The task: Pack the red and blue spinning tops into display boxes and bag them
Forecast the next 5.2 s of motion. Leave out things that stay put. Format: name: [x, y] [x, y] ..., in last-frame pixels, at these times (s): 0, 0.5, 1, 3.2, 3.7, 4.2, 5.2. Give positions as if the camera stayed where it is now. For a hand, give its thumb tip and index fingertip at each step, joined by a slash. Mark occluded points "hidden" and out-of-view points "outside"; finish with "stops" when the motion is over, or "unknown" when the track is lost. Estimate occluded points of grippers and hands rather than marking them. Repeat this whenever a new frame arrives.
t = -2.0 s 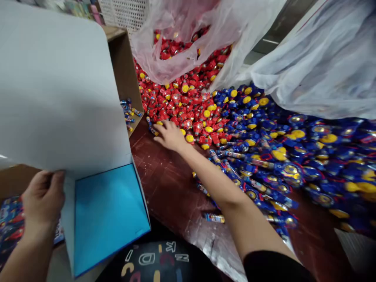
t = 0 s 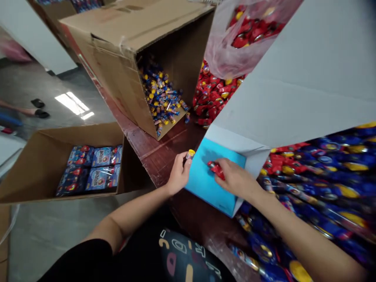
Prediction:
red spinning top: [216, 168] [224, 160] [223, 167] hidden [275, 202] [217, 171] [266, 227]
blue tube handle with yellow cap: hidden hidden hidden hidden hidden [187, 118] [244, 201]
right hand: [217, 173]/[215, 162] [223, 165]/[222, 154] [224, 169]/[224, 158] unknown

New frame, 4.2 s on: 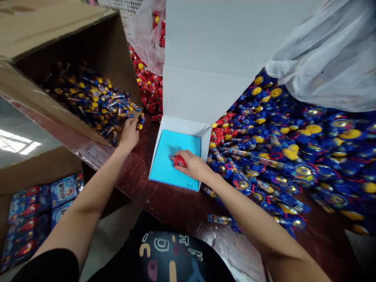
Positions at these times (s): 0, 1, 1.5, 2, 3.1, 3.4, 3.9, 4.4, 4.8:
red spinning top: [179, 161] [215, 191] [219, 189] [226, 187] [187, 143] [186, 152] [188, 140] [163, 138] [161, 133]
blue tube handle with yellow cap: [140, 122] [198, 178] hidden hidden hidden hidden hidden hidden hidden
blue tube handle with yellow cap: hidden hidden hidden [161, 178] [166, 150] [166, 162] [166, 147] hidden hidden
left hand: [138, 132]/[140, 124] [165, 157]/[163, 146] [134, 133]/[129, 130] [159, 182]/[164, 179] [170, 169]/[164, 150] [169, 168]/[168, 162] [174, 182]/[174, 162] [184, 185]/[192, 175] [186, 183]/[194, 174]
right hand: [177, 168]/[176, 157] [211, 183]/[208, 184] unknown

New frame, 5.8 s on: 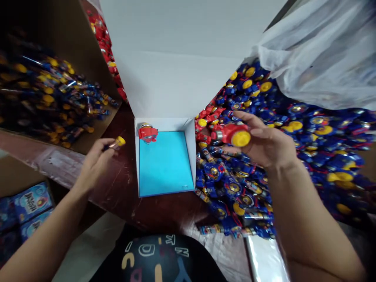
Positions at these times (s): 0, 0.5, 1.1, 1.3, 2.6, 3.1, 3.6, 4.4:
red spinning top: [235, 136] [175, 176] [175, 178] [181, 191] hidden [149, 153] stops
red spinning top: hidden hidden hidden hidden hidden hidden [218, 149] [170, 184]
blue tube handle with yellow cap: [115, 143] [150, 181] [143, 178] [149, 190] hidden hidden hidden hidden
blue tube handle with yellow cap: hidden hidden hidden hidden hidden hidden [123, 180] [143, 191]
left hand: [117, 146]/[120, 141] [152, 185]/[156, 179] [146, 184]/[151, 177] [150, 192]/[155, 190] [129, 155]/[125, 143] [103, 123]/[103, 131] [133, 181]/[133, 164] [151, 197]/[153, 186]
right hand: [233, 131]/[225, 117] [166, 177]/[174, 170] [178, 196]/[170, 166] [175, 187]/[166, 175] unknown

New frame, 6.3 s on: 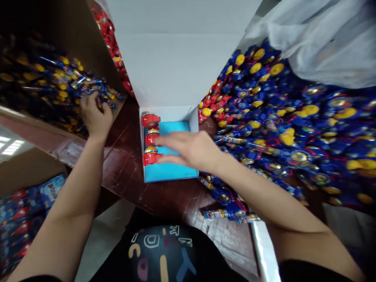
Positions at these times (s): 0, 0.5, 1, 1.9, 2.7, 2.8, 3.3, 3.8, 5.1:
red spinning top: [152, 157] [152, 157] [152, 157] [152, 157] [151, 159] [151, 162] [119, 156] [128, 167] [174, 222]
red spinning top: hidden hidden [211, 177] [199, 222] [194, 174] [188, 168] [175, 168] [161, 169] [156, 163]
blue tube handle with yellow cap: hidden hidden hidden hidden hidden hidden [129, 184] [135, 191] hidden
blue tube handle with yellow cap: hidden hidden [138, 192] [168, 232] [170, 184] [168, 177] [160, 172] [149, 175] hidden
left hand: [109, 108]/[104, 97] [100, 115]/[94, 106] [137, 184]/[145, 183] [167, 225]/[169, 200] [159, 174]/[150, 150] [158, 173]/[145, 149] [119, 165]/[125, 161] [127, 176]/[136, 172] [164, 222]/[163, 228]
right hand: [164, 147]/[160, 136] [199, 121]/[204, 110] [188, 197]/[196, 181] [191, 237]/[192, 215] [189, 177]/[191, 171] [183, 169]/[188, 167] [169, 172]/[171, 172] [158, 177]/[143, 169] [198, 261]/[184, 259]

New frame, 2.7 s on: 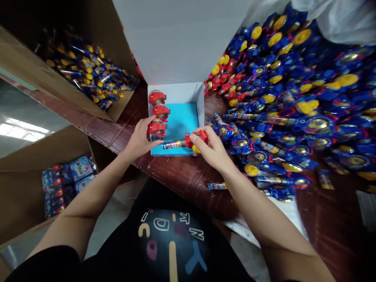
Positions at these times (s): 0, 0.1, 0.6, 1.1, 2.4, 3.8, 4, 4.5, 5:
red spinning top: [157, 128] [157, 131] [129, 121] [136, 136] [180, 181] [236, 174] [178, 167] [179, 168] [191, 153]
red spinning top: [196, 139] [192, 137] [178, 133] [166, 135] [161, 129] stops
blue tube handle with yellow cap: hidden hidden [137, 145] [142, 155] hidden hidden hidden hidden hidden
blue tube handle with yellow cap: [173, 145] [172, 143] [163, 133] [154, 137] hidden hidden hidden hidden hidden
blue tube handle with yellow cap: [148, 121] [148, 121] [148, 121] [148, 121] hidden [144, 158] [163, 172] [175, 178] [177, 166]
left hand: [164, 140]/[156, 119] [162, 139]/[152, 118] [129, 125]/[135, 127] [135, 139]/[144, 142] [165, 176]/[165, 184] [141, 150]/[135, 146] [151, 161]/[154, 162] [157, 177]/[164, 169] [162, 169]/[152, 147]
right hand: [189, 136]/[193, 136] [185, 133]/[191, 135] [171, 132]/[174, 134] [162, 139]/[149, 131] [190, 190]/[179, 193] [200, 180]/[199, 161] [171, 176]/[170, 161] [167, 170]/[172, 163] [174, 159]/[179, 149]

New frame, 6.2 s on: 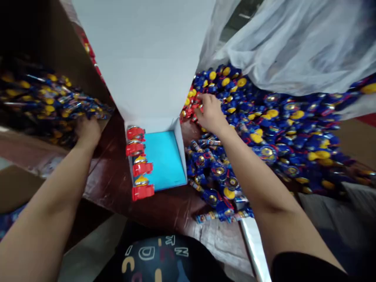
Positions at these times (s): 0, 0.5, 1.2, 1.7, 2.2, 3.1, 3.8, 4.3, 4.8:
red spinning top: hidden hidden [178, 162] [173, 168] [173, 156] [162, 129] [193, 181] [185, 181] [185, 181]
blue tube handle with yellow cap: hidden hidden [148, 169] [149, 173] [142, 164] [153, 136] [180, 178] hidden hidden
left hand: [97, 120]/[96, 120] [109, 118]/[104, 121] [156, 171]/[158, 170] [153, 179]/[154, 166] [148, 165]/[149, 168] [141, 135]/[146, 131] [152, 191]/[156, 178] [96, 135]/[95, 128] [106, 129]/[103, 124]

